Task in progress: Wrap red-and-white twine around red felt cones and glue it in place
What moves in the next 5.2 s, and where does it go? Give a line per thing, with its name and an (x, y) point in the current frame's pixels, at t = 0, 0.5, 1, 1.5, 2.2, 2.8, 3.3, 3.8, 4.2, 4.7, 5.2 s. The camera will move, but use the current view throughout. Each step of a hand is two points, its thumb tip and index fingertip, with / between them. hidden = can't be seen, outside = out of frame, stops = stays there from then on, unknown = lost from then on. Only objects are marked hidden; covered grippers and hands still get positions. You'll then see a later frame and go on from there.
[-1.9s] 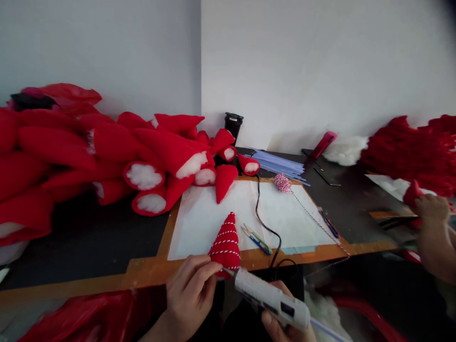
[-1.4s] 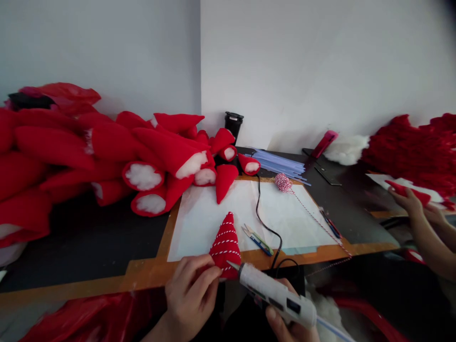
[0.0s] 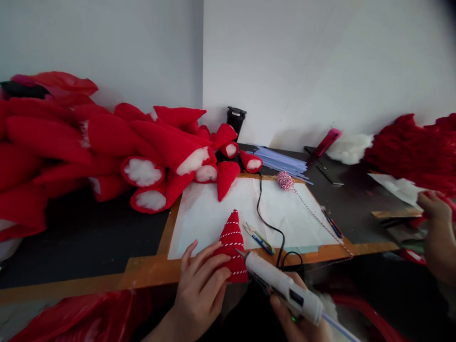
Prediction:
white hot glue gun: (284, 288) (276, 277) (274, 262) (271, 258) (264, 245) (269, 243) (293, 210) (305, 217) (294, 219) (298, 227) (298, 227)
small thread snips: (259, 238) (259, 238) (259, 238) (259, 238) (259, 238) (259, 238) (259, 238) (259, 238) (259, 238) (268, 276) (224, 297)
red-and-white twine strand: hidden hidden hidden hidden hidden hidden hidden (208, 286) (209, 291) (206, 293) (206, 300)
left hand: (220, 270)/(232, 276) (220, 273)/(232, 280) (221, 271)/(232, 277) (219, 273)/(233, 277) (220, 272)/(233, 278) (220, 271)/(234, 277) (218, 271)/(233, 275) (214, 283)/(218, 273) (212, 281)/(213, 276) (209, 284)/(212, 282) (203, 291)/(209, 291)
right hand: (269, 294)/(269, 282) (266, 286)/(267, 278) (267, 274)/(268, 258) (264, 268)/(270, 251) (258, 254)/(257, 245) (263, 251)/(261, 246) (295, 214)/(300, 224) (300, 226)/(305, 235) (284, 231)/(288, 225) (272, 272)/(262, 265) (231, 302)/(221, 302)

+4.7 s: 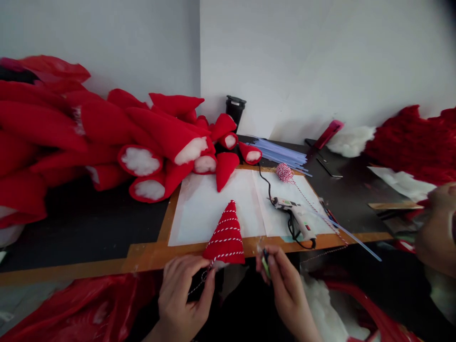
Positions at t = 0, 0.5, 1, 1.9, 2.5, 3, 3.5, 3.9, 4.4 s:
red felt cone with twine stripes: (227, 237) (226, 239) (226, 239) (233, 239) (240, 233) stops
white hot glue gun: (294, 215) (294, 215) (294, 215) (291, 209) (330, 231) (311, 292) (307, 290) (307, 289) (324, 278)
small thread snips: (264, 260) (221, 280) (214, 281) (262, 223) stops
red-and-white twine strand: (204, 276) (204, 282) (200, 285) (192, 325) stops
left hand: (208, 268)/(210, 266) (202, 274)/(207, 274) (200, 279)/(196, 287) (169, 219)/(176, 207) (238, 253)/(252, 252) (247, 244)/(251, 249) stops
right hand: (269, 258)/(259, 252) (229, 284)/(220, 284) (217, 277)/(210, 287) (283, 219)/(285, 214) (314, 247)/(317, 244) (301, 304)/(309, 283) (300, 299)/(303, 284) (300, 299)/(304, 283) (312, 285)/(318, 280)

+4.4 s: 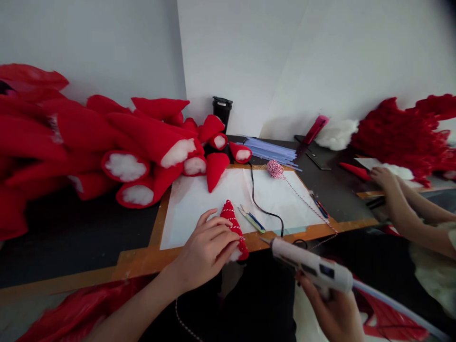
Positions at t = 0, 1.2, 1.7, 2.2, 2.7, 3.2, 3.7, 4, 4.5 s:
white hot glue gun: (312, 266) (292, 220) stops
left hand: (235, 240)/(240, 243) (234, 259)/(244, 260) (224, 251)/(233, 252) (224, 251)/(232, 250) (223, 253)/(231, 251) (222, 249)/(217, 251) (217, 248)/(219, 254) (215, 252)/(219, 254) (212, 257)/(224, 253)
right hand: (302, 274)/(309, 269) (246, 253)/(239, 244) (243, 253)/(237, 250) (244, 253)/(239, 251) (243, 252)/(241, 248) (242, 254)/(238, 253) (236, 265)/(234, 255) (234, 261)/(231, 250) (232, 261)/(226, 251)

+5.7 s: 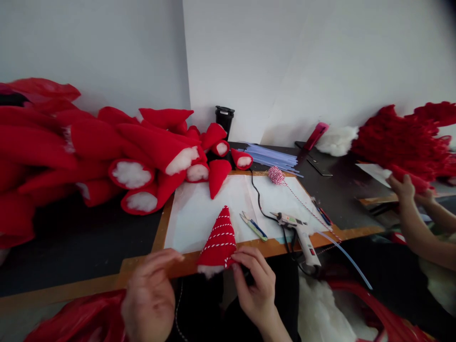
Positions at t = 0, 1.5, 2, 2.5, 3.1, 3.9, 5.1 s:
plain stuffed red felt cone: (164, 148) (164, 148) (164, 148) (164, 148) (168, 148) (215, 240) (205, 248)
right hand: (239, 266)/(231, 259) (213, 257)/(214, 235) unknown

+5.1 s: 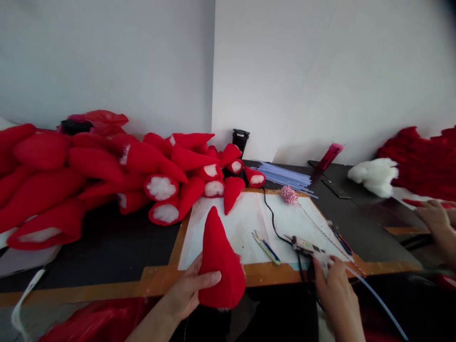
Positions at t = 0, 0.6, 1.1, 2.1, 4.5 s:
white hot glue gun: (316, 255) (305, 265) (301, 263) (292, 261) (288, 261)
plain stuffed red felt cone: (219, 263) (221, 266) (220, 267) (210, 266) (210, 248)
left hand: (217, 276)/(228, 253) (229, 281)/(225, 248) (228, 282)/(224, 244) (205, 261)/(210, 245) (201, 254)/(208, 241)
right hand: (316, 259)/(328, 257) (286, 280)/(280, 278) unknown

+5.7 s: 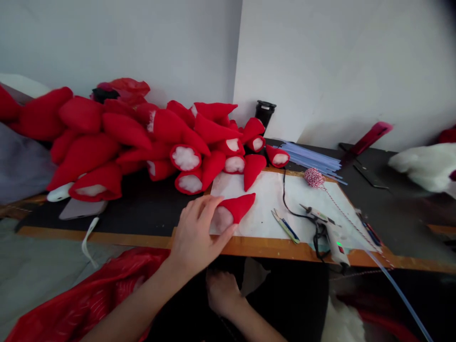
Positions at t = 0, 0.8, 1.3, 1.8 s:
red-and-white twine strand: (212, 276) (241, 288) (263, 251) (292, 248)
left hand: (228, 227)/(222, 207) (235, 292)/(228, 306) (247, 250)/(242, 264) unknown
right hand: (209, 291)/(206, 283) (259, 321)/(254, 261) (273, 262)/(269, 234) (284, 216)/(278, 217)

